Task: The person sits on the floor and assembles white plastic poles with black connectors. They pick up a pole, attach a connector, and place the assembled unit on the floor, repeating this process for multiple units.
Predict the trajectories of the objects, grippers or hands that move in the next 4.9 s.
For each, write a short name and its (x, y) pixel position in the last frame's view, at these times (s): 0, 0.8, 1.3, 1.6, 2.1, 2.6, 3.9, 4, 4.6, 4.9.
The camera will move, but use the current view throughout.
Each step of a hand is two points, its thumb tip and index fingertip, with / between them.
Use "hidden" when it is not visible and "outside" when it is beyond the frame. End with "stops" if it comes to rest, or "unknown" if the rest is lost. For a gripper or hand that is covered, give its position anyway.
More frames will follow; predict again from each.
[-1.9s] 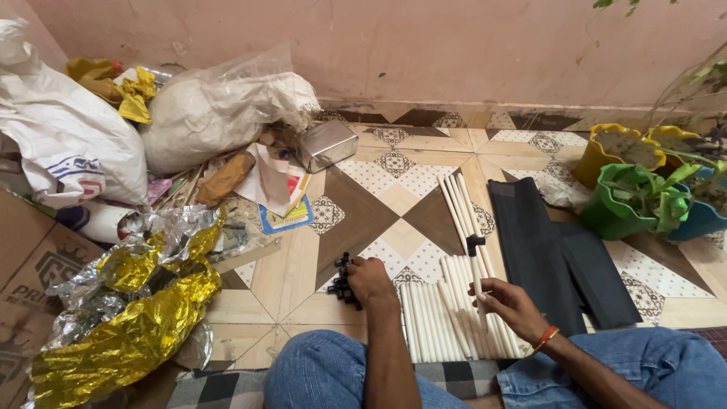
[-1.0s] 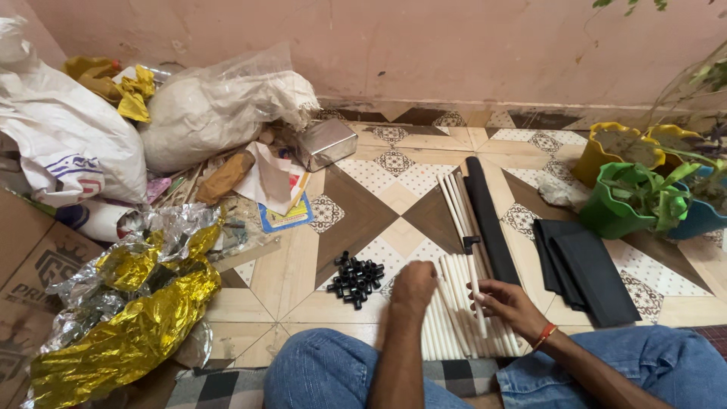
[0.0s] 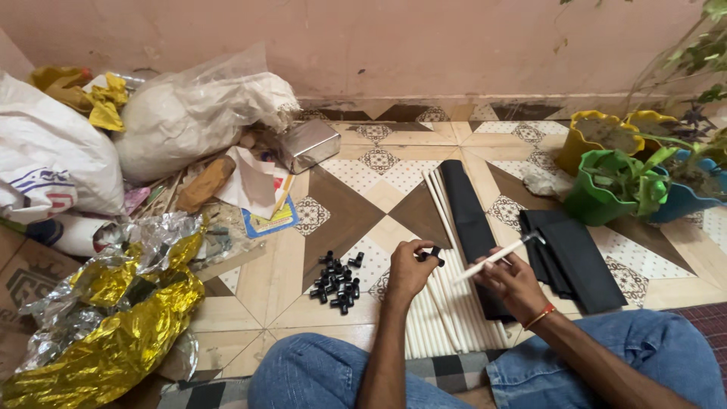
white pole with black connector: (495, 257) (501, 251) (500, 251) (463, 280) (418, 282) (374, 283) stops
black plastic connector: (429, 253) (447, 255) (421, 250) (409, 244) (390, 235) (398, 225) (447, 250) (448, 248) (459, 252) (460, 249)
short white plastic pole: hidden hidden hidden hidden (417, 308) (439, 294) (481, 284) (487, 281) (500, 302) (500, 298)
left hand: (433, 257)/(431, 244) (452, 264)/(454, 248) (429, 255)/(425, 249) (392, 268)/(392, 265) (390, 231)/(381, 227) (395, 224)/(391, 221) (453, 252)/(446, 243) (453, 252)/(450, 244) (459, 254)/(458, 246) (458, 252)/(458, 242)
right hand: (490, 266)/(489, 255) (509, 253)/(504, 245) (501, 252)/(492, 247) (469, 297)/(461, 292) (410, 292)/(416, 300) (430, 297)/(437, 279) (484, 285)/(479, 274) (483, 286)/(480, 275) (488, 277)/(479, 287) (488, 274)/(477, 283)

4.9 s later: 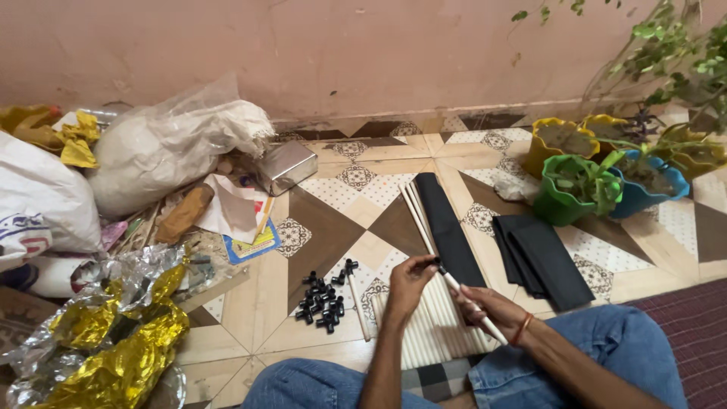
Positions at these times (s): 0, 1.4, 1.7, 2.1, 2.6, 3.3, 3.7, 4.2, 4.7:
white pole with black connector: (358, 301) (448, 283) (446, 278) (365, 219) (285, 266) (282, 277) stops
black plastic connector: (436, 265) (434, 248) (435, 244) (378, 183) (298, 237) (288, 243) stops
short white plastic pole: (475, 309) (464, 292) (460, 288) (374, 224) (291, 271) (285, 283) stops
left hand: (434, 268)/(434, 257) (432, 247)/(424, 239) (447, 258)/(452, 264) (376, 214)/(374, 213) (289, 261)/(282, 258) (295, 263)/(285, 268) (290, 268)/(283, 271) stops
right hand: (463, 287)/(454, 296) (463, 287)/(453, 273) (461, 281)/(451, 271) (455, 288)/(439, 290) (451, 291)/(438, 292) (449, 291)/(436, 294) stops

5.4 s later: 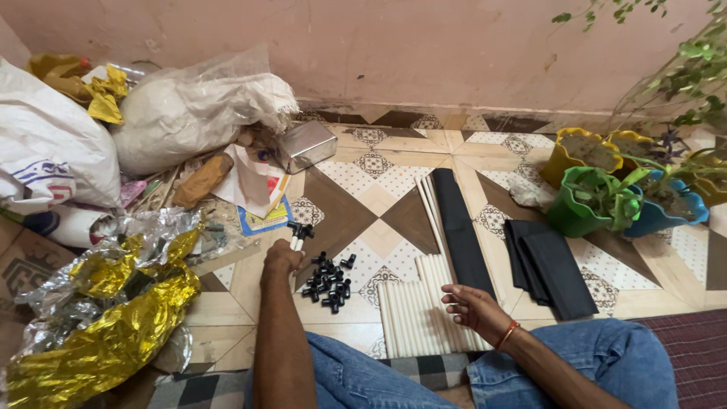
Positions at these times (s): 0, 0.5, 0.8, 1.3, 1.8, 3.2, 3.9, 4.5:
white pole with black connector: (289, 259) (290, 257) (292, 258) (291, 260) (289, 267) (290, 267) (288, 276) (291, 284)
black plastic connector: (306, 231) (306, 229) (308, 231) (307, 232) (299, 238) (303, 239) (302, 252) (312, 254)
short white plastic pole: (294, 267) (295, 265) (296, 267) (297, 269) (297, 274) (297, 274) (301, 284) (304, 294)
left hand: (303, 255)/(295, 256) (305, 254)/(293, 251) (303, 256)/(291, 253) (299, 261)/(291, 256) (298, 263)/(289, 259) (298, 265)/(291, 259) (297, 259)/(292, 261) (347, 259)/(353, 253)

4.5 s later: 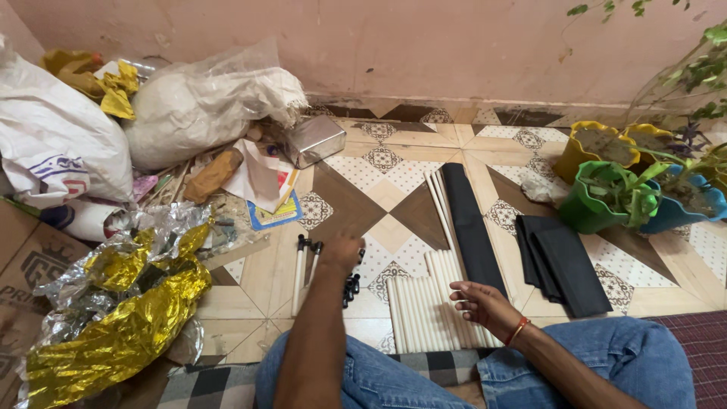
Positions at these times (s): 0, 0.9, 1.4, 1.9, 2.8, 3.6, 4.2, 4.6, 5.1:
black plastic connector: (360, 253) (435, 276) (439, 285) (439, 284) (453, 288) (458, 281) stops
short white plastic pole: hidden hidden hidden hidden (394, 318) (392, 312) (395, 308) (422, 278) (424, 288)
left hand: (352, 253)/(359, 247) (434, 270)/(434, 266) (435, 282)/(440, 279) (437, 286)/(442, 282) (449, 277)/(449, 273) (392, 274)/(393, 265) (397, 272)/(401, 272) (433, 270)/(429, 260) (448, 277)/(446, 271)
right hand: (464, 287)/(451, 288) (466, 282)/(451, 279) (494, 265)/(468, 259) (493, 267)/(466, 260) (463, 289)/(451, 282) (470, 280)/(459, 279) (469, 281)/(458, 280) (474, 273)/(460, 278) (471, 278)/(458, 287)

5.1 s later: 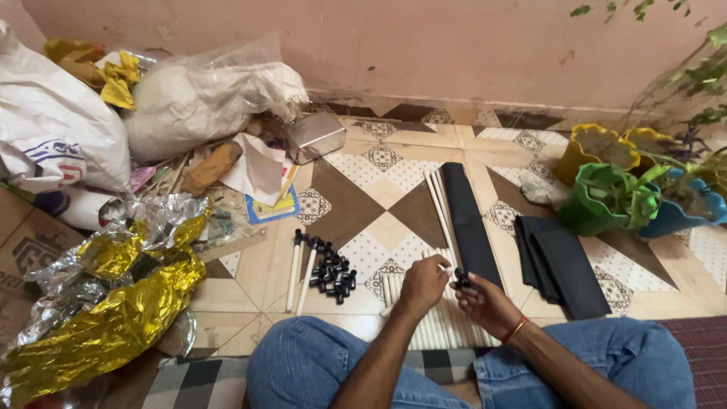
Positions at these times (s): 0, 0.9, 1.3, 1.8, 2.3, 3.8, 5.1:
black plastic connector: (461, 278) (463, 290) (462, 278) (476, 261) (477, 261) (460, 275) (301, 227)
short white plastic pole: (426, 284) (416, 286) (416, 288) (425, 274) (427, 281) (419, 274) (291, 269)
left hand: (449, 274)/(448, 268) (453, 286)/(452, 281) (459, 280)/(446, 282) (454, 268)/(454, 264) (460, 274)/(456, 267) (479, 282)/(442, 287) (300, 225)/(289, 242)
right hand: (473, 276)/(460, 284) (473, 284)/(457, 290) (473, 285)/(465, 272) (495, 264)/(480, 256) (489, 267)/(478, 258) (479, 282)/(468, 268) (489, 264)/(474, 260)

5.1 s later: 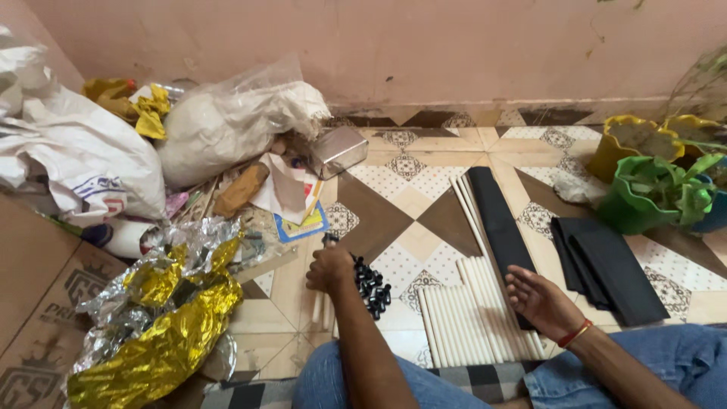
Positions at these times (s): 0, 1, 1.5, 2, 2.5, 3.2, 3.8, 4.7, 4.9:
black plastic connector: (331, 241) (337, 256) stops
short white plastic pole: (428, 327) (428, 327) (428, 327) (435, 321) (436, 304) (471, 314) (470, 293) (453, 295) (455, 294)
left hand: (329, 239)/(319, 257) (376, 256)/(379, 259) (473, 286)/(463, 272) (429, 283)/(432, 283) (438, 279)/(444, 267) (491, 268)/(494, 270) (486, 273)/(489, 267) (491, 289)/(491, 279) (490, 292)/(488, 280)
right hand: (529, 274)/(511, 270) (518, 274)/(500, 272) (508, 290)/(499, 284) (508, 292)/(498, 285) (508, 293)/(499, 286) (525, 278)/(508, 269) (514, 286)/(505, 272) (513, 287)/(505, 274) (511, 292)/(503, 275)

